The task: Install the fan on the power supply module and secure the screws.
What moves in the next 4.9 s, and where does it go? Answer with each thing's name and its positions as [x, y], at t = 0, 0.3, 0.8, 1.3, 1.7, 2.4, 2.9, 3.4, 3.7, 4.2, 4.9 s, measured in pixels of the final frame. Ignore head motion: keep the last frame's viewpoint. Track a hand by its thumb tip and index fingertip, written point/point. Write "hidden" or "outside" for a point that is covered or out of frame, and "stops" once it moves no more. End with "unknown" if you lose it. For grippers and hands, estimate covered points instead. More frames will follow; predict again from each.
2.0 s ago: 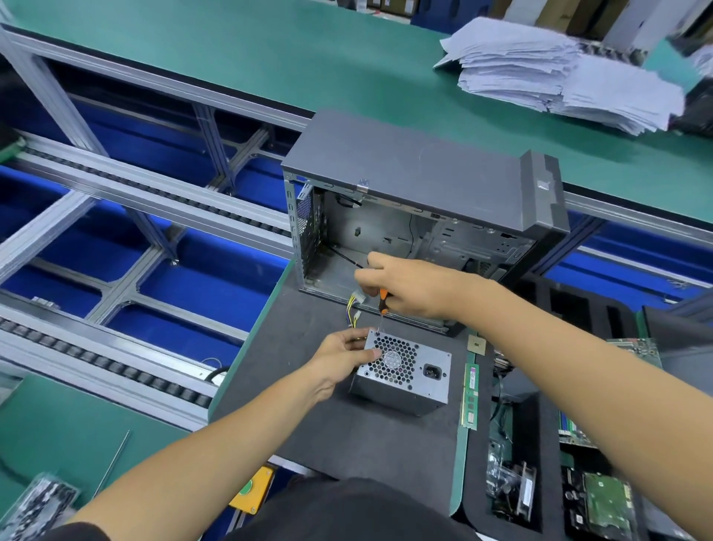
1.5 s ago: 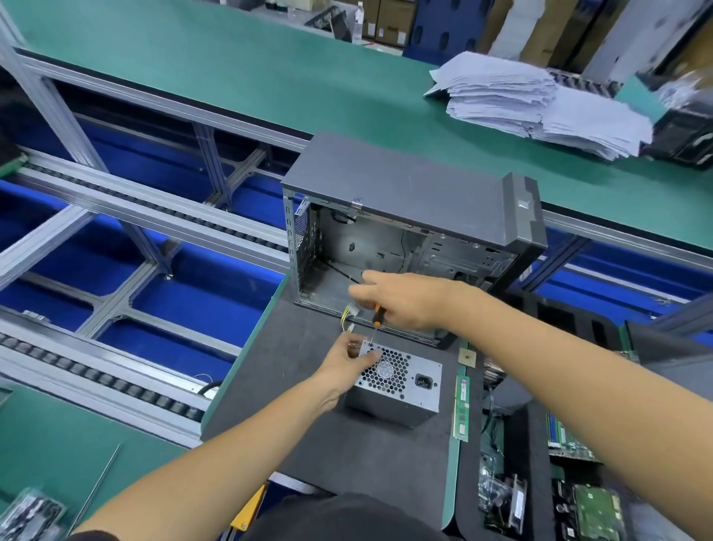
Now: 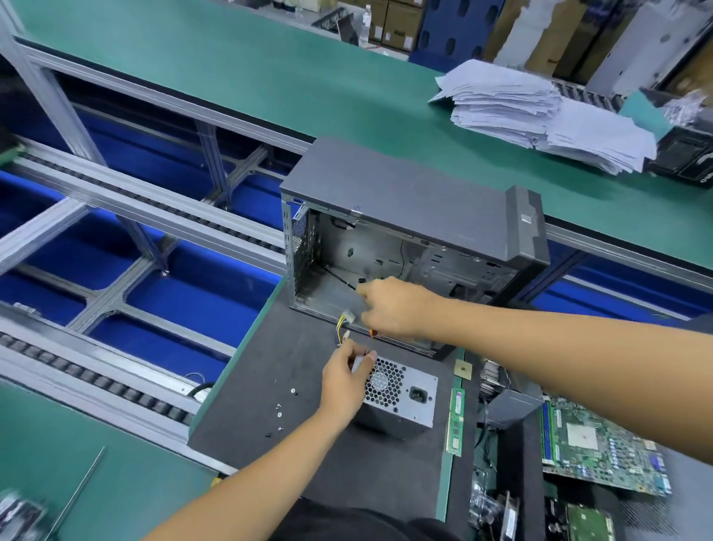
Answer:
orange and black screwdriver: [373, 330] [375, 328] [386, 330] [381, 328] [388, 331] [374, 314] [379, 323] [382, 329] stops
left hand: [372, 354]/[366, 362] [373, 353]/[368, 351] [372, 353]/[364, 364] [377, 351]/[364, 345] [373, 352]/[362, 365] [376, 351]/[369, 359] [377, 352]/[371, 356] [374, 352]/[367, 357] [376, 351]/[368, 357] [377, 350]/[368, 346] [377, 351]/[365, 355]
right hand: [365, 317]/[372, 314] [382, 323]/[363, 333] [397, 327]/[373, 322] [384, 308]/[384, 312] [404, 333]/[387, 324] [366, 320]/[371, 302] [380, 306]/[382, 304] [385, 321]/[374, 333] [372, 312]/[381, 308] [390, 317]/[388, 318] [382, 321]/[391, 311]

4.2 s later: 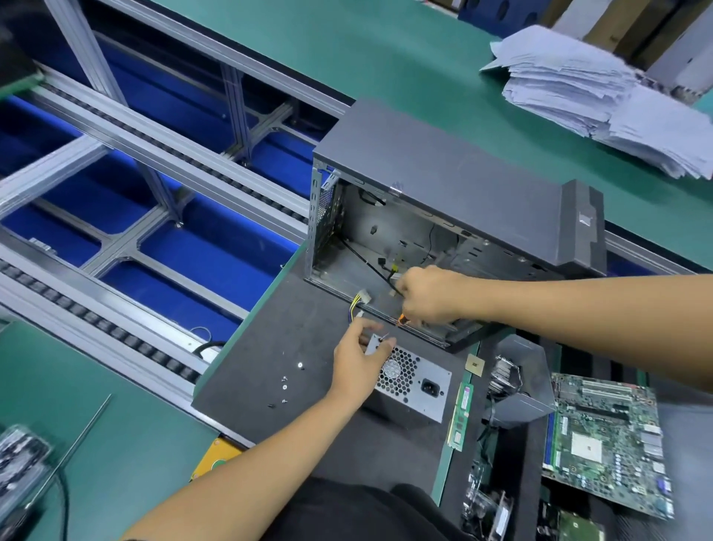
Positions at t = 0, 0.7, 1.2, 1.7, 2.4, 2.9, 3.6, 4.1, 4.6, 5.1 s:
orange and black screwdriver: [403, 317] [401, 319] [393, 323] [393, 327] [405, 365] [411, 362] [409, 365] [399, 363] [380, 361] [385, 363]
small silver screw: hidden hidden hidden hidden [329, 365] [369, 364] [371, 373] [372, 379] [368, 380] hidden
left hand: [393, 337]/[385, 333] [393, 339]/[380, 342] [393, 337]/[381, 337] [267, 425]/[266, 407] [322, 365]/[332, 365] [368, 370]/[366, 363] [365, 375]/[369, 372] [374, 384]/[370, 380] [369, 384]/[370, 376] [373, 380]/[377, 374]
right hand: [414, 307]/[412, 308] [406, 311]/[416, 302] [399, 308]/[400, 304] [402, 323]/[413, 322] [416, 364]/[426, 360] [427, 361]/[438, 357] [413, 365]/[427, 362] [396, 361]/[402, 353] [382, 359]/[373, 343] [398, 354]/[390, 347]

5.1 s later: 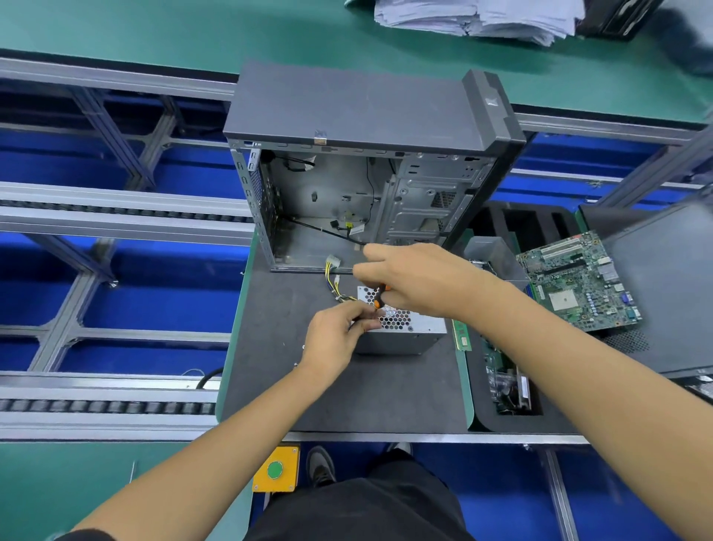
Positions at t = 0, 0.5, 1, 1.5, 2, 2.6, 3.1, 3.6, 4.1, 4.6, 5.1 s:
left hand: [374, 323]/[376, 317] [375, 321]/[373, 320] [380, 311]/[381, 315] [376, 300]/[387, 302] [384, 310]/[370, 307] [394, 320]/[383, 302] [381, 314]/[384, 305] [370, 329]/[364, 321] stops
right hand: [387, 286]/[377, 282] [385, 282]/[378, 279] [370, 288]/[363, 283] [365, 288]/[357, 279] [368, 288]/[366, 271] [365, 281]/[355, 275] [366, 297]/[362, 294] [387, 297]/[359, 292] [374, 285]/[380, 282] [354, 291]/[338, 287] [368, 288]/[348, 293]

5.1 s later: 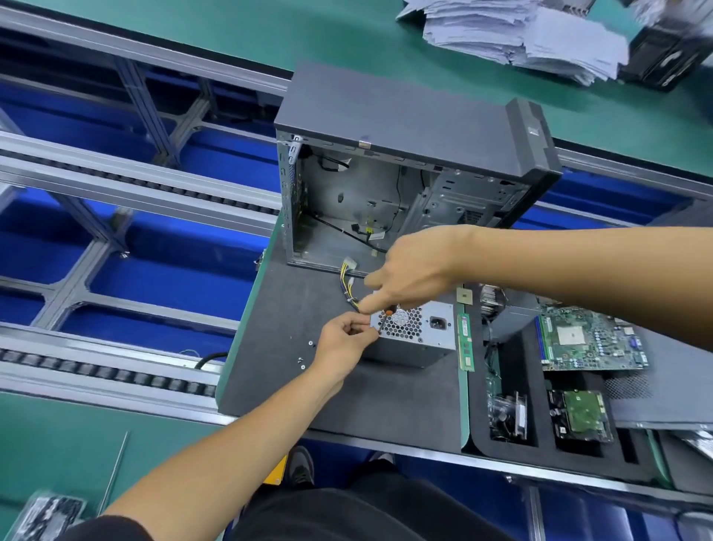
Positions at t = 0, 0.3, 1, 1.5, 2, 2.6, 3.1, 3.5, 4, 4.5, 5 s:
orange and black screwdriver: [390, 310] [392, 305] [390, 310] [388, 306] [386, 301] [393, 300] [396, 304] [405, 299] [428, 288] [438, 295] [448, 292]
left hand: [374, 333]/[373, 325] [375, 334]/[375, 325] [375, 334]/[374, 324] [375, 333]/[372, 325] [376, 331]/[369, 320] [375, 328]/[368, 318] [374, 330]/[370, 317] [289, 360]/[281, 345] [302, 367]/[296, 360] [306, 365]/[300, 359] [307, 346]/[303, 349]
right hand: [389, 293]/[369, 295] [396, 287]/[393, 275] [396, 297]/[393, 284] [389, 313]/[377, 309] [390, 296]/[365, 283] [394, 305]/[383, 276] [399, 285]/[405, 282] [416, 288]/[426, 283] [438, 284]/[449, 281] [449, 292]/[464, 296] [458, 291]/[472, 293]

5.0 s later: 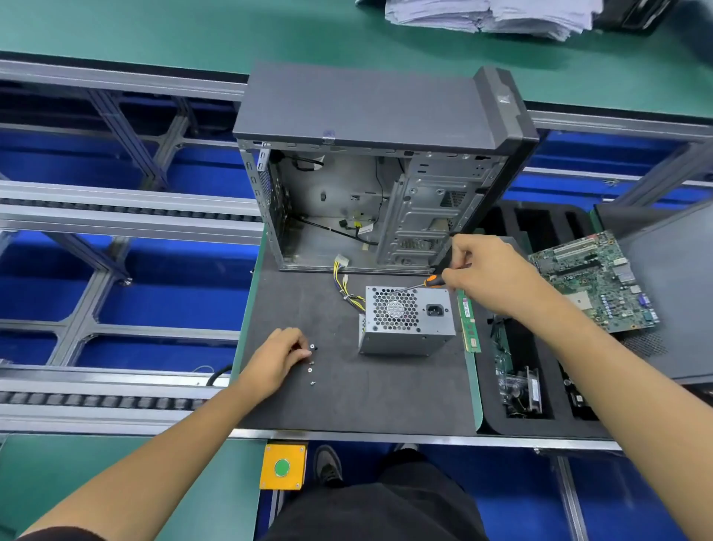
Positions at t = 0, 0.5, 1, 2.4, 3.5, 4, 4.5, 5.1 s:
orange and black screwdriver: [437, 279] [470, 254] [473, 250] [459, 260] [439, 263] [443, 266] [445, 269] [439, 269]
small silver screw: [311, 349] [418, 290] [424, 289] [431, 309] [427, 310] [442, 305] stops
left hand: [309, 350]/[305, 354] [411, 295]/[413, 297] [418, 292]/[420, 291] [431, 307]/[430, 306] [430, 307]/[427, 305] [411, 271]/[411, 277] [428, 290]/[420, 297] [435, 288]/[421, 295]
right hand: [447, 276]/[461, 277] [477, 245]/[489, 242] [476, 237]/[489, 233] [453, 260]/[463, 253] [430, 256]/[443, 250] [436, 264]/[439, 255] [446, 266]/[440, 259] [431, 265]/[435, 258]

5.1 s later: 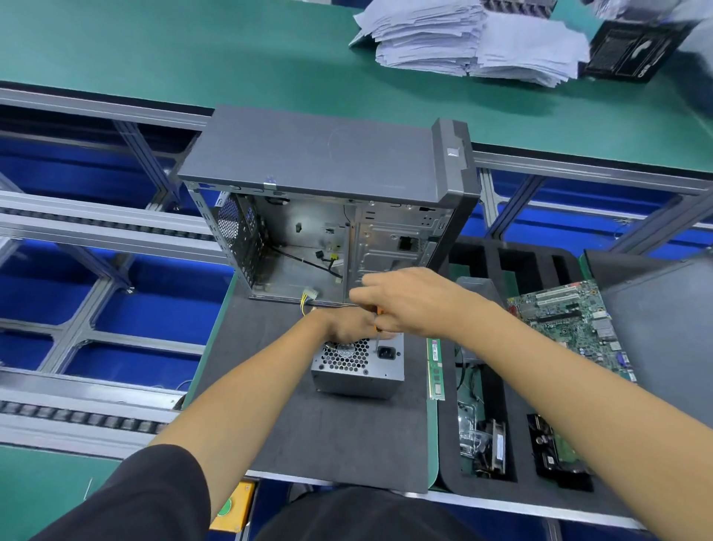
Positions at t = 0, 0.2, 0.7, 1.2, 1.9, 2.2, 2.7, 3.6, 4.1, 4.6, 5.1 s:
orange and black screwdriver: [379, 319] [381, 319] [383, 323] [379, 323] [382, 324] [397, 318] [384, 328] [382, 324] [381, 321] [384, 322] [387, 323]
left hand: [391, 333]/[380, 337] [388, 331]/[370, 340] [389, 332]/[377, 345] [386, 330]/[367, 335] [395, 335]/[373, 340] [400, 330]/[364, 330] [397, 336]/[387, 337] [375, 329]/[371, 332] [398, 331]/[384, 331] [385, 335]/[375, 338] [402, 334]/[388, 333]
right hand: [373, 314]/[374, 308] [375, 316]/[372, 309] [388, 320]/[377, 312] [382, 317]/[369, 312] [384, 313]/[382, 307] [398, 310]/[386, 281] [384, 308]/[389, 299] [378, 325]/[371, 323] [389, 304]/[363, 301] [371, 322]/[374, 306] [394, 311]/[385, 312]

